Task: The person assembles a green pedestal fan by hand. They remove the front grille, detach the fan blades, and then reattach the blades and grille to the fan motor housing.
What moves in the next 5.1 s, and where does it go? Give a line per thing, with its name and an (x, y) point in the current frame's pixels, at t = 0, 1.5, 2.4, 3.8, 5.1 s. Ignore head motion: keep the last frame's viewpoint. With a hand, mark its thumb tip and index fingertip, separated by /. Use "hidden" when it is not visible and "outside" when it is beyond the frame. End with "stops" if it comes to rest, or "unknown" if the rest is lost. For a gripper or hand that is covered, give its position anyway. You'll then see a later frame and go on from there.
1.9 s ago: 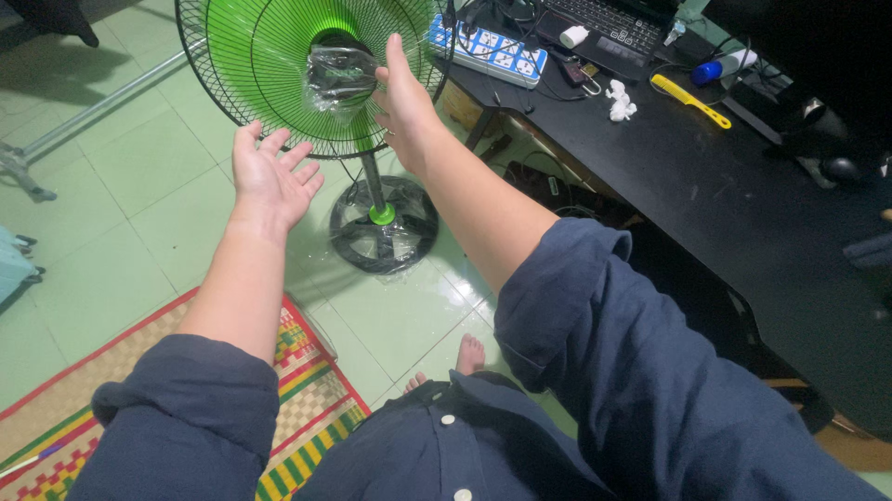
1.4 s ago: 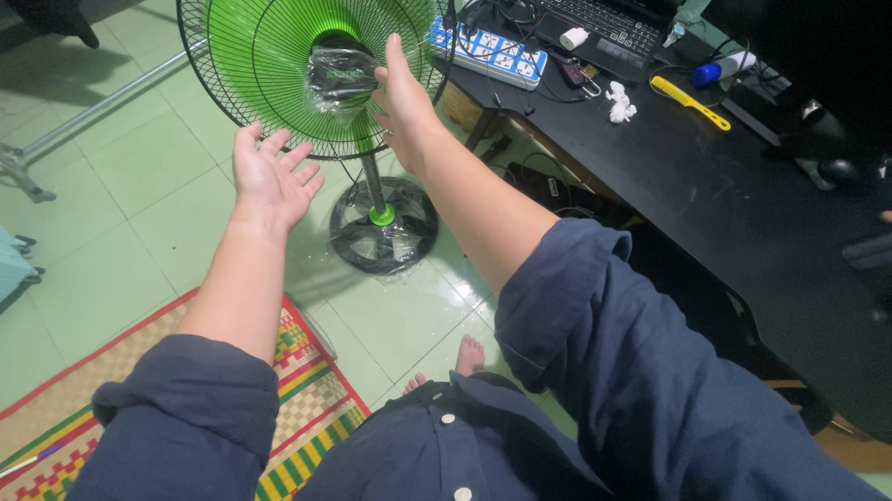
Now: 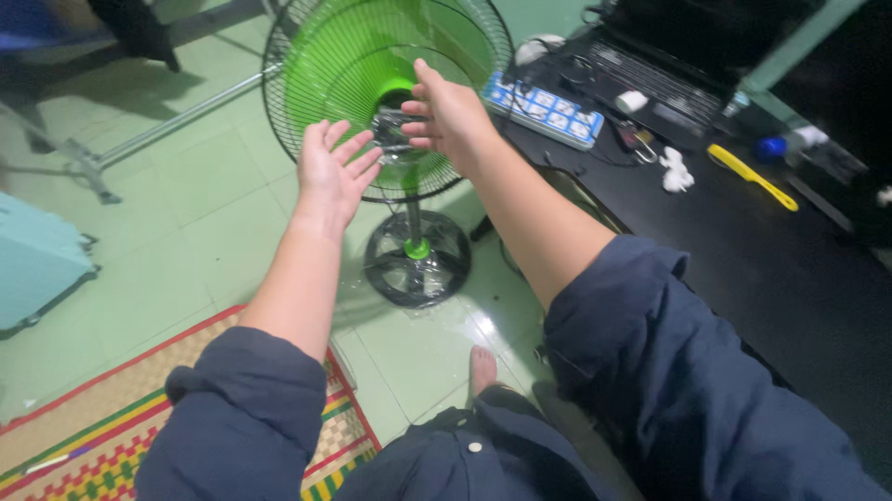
black power plug: hidden (587, 101) hidden (567, 131) hidden
left hand: (323, 124)/(347, 120) (344, 148)/(360, 151) (484, 11)/(487, 20) (511, 117)/(510, 122) (508, 125)/(508, 133)
right hand: (419, 64)/(414, 90) (421, 113)/(417, 131) (514, 19)/(509, 35) (573, 110)/(574, 97) (542, 128)/(545, 124)

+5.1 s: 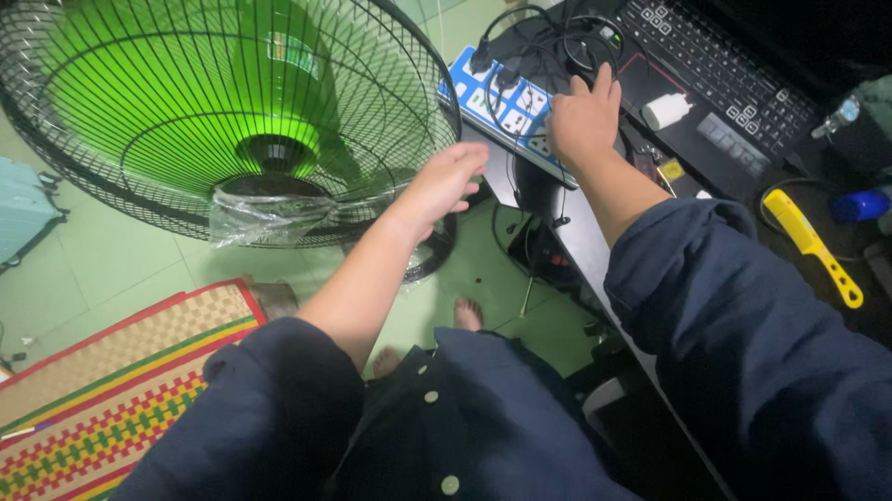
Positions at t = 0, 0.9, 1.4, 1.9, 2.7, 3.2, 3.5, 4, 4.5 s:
black wire front grille: (265, 192) (265, 192) (265, 192) (265, 192) (265, 192) (265, 192) (265, 192) (265, 192) (283, 198)
left hand: (481, 152)/(488, 150) (579, 151)/(570, 117) (583, 110)/(563, 132) (560, 141)/(549, 133) (557, 196)/(553, 187) (248, 274)/(265, 276) (135, 395)/(156, 395) outside (118, 59)/(20, 2)
right hand: (553, 117)/(560, 107) (605, 120)/(610, 120) (613, 118)/(607, 131) (587, 112)/(588, 111) (603, 82)/(602, 85) (463, 107)/(449, 113) (381, 126)/(371, 136) (404, 36)/(424, 6) (257, 16)/outside

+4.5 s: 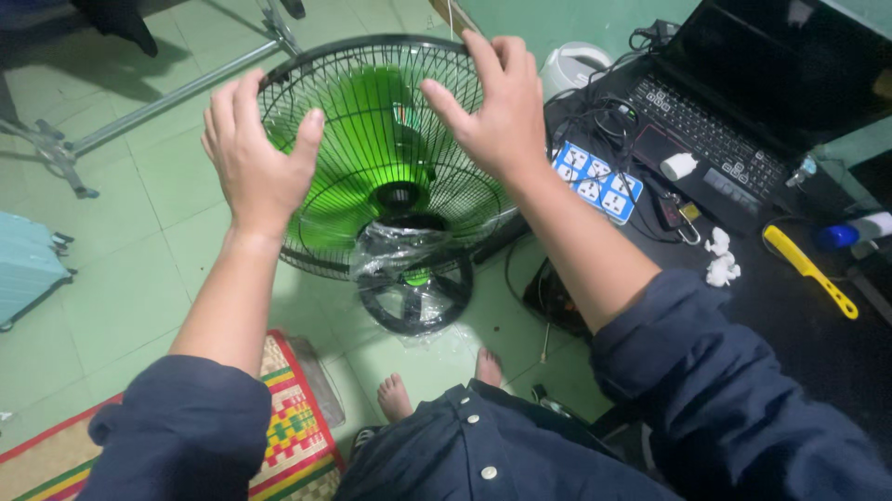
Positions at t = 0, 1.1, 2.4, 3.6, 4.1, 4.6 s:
left hand: (320, 116)/(258, 77) (317, 114)/(253, 82) (400, 54)/(362, 47) (355, 53)/(334, 45) (211, 213)/(243, 196) (216, 217)/(239, 200)
right hand: (430, 90)/(470, 36) (433, 79)/(466, 36) (503, 230)/(479, 224) (540, 203)/(521, 195) (495, 47)/(513, 76) (499, 50)/(515, 85)

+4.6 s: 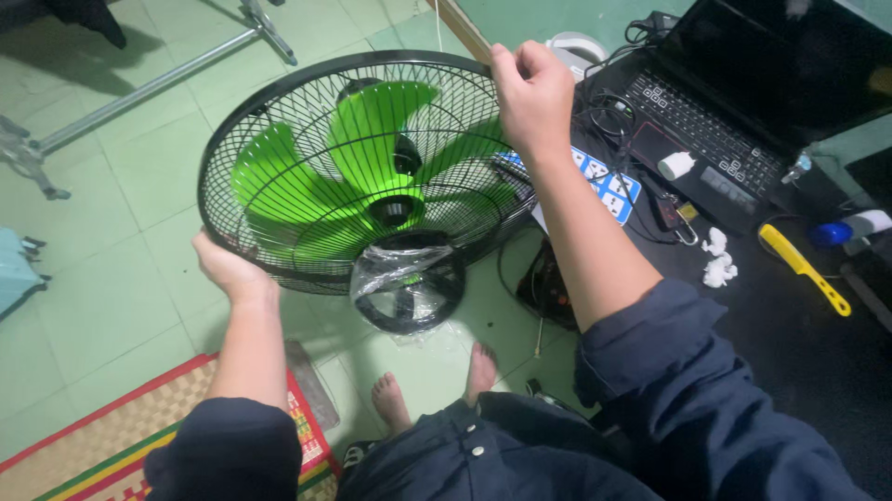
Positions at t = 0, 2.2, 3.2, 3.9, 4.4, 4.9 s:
left hand: (200, 227)/(224, 209) (282, 47)/(272, 75) (348, 63)/(321, 70) (393, 55)/(357, 57) (403, 52)/(368, 54) (152, 184)/(175, 178)
right hand: (500, 51)/(515, 86) (409, 31)/(428, 41) (507, 230)/(496, 217) (516, 235)/(500, 230) (520, 131)/(527, 117) (424, 71)/(454, 47)

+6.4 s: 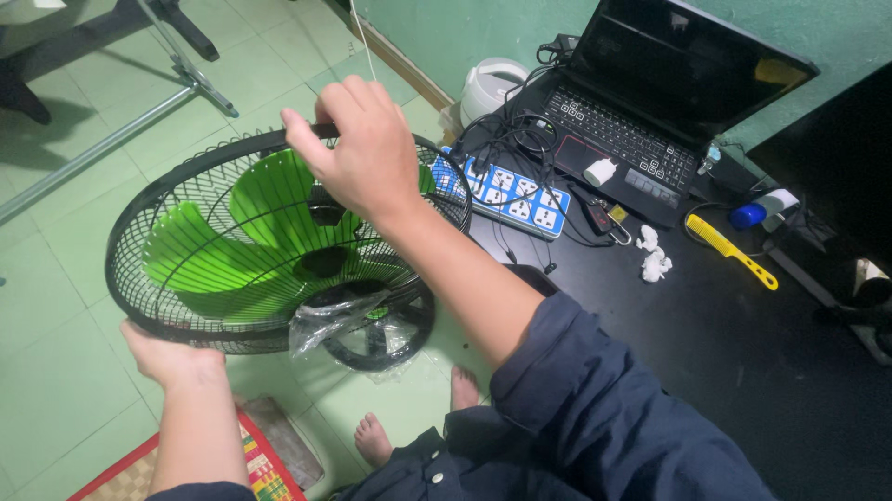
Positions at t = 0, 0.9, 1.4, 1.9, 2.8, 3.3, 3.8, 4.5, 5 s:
black wire front grille: (332, 288) (322, 289) (318, 291) (323, 291) (318, 297) stops
left hand: (131, 312)/(149, 279) (102, 299)/(112, 290) (187, 166)/(176, 169) (244, 141)/(222, 145) (230, 130)/(211, 142) (221, 132)/(209, 141) (238, 139)/(221, 148) (96, 208)/(94, 204) (76, 292)/(104, 289)
right hand: (291, 119)/(329, 126) (265, 129)/(308, 123) (266, 133)/(294, 123) (470, 230)/(448, 228) (428, 280)/(400, 265) (431, 288)/(409, 272) (477, 229)/(457, 230) (445, 166)/(445, 164) (361, 145)/(392, 151)

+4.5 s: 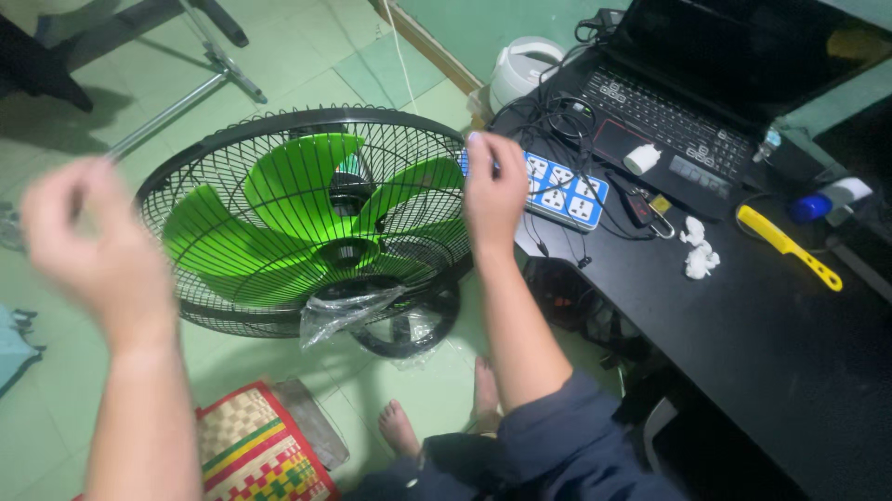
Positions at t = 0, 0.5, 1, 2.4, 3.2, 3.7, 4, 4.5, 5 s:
green pedestal fan: (348, 248) (343, 248) (335, 248) (337, 248) (334, 257) (340, 256) (339, 261) (322, 245) (349, 244)
left hand: (110, 190)/(110, 186) (103, 276)/(131, 273) (106, 273)/(131, 271) (165, 281)/(149, 290) (122, 282)/(151, 285) (124, 287)/(156, 293) (129, 285)/(153, 293) (109, 295)/(133, 300) (122, 291)/(147, 300)
right hand: (472, 143)/(472, 142) (381, 119)/(414, 126) (259, 141)/(332, 108) (187, 191)/(200, 139) (119, 268)/(126, 193) (144, 275)/(127, 209) (131, 267)/(126, 212) (313, 113)/(347, 90) (420, 84)/(439, 107)

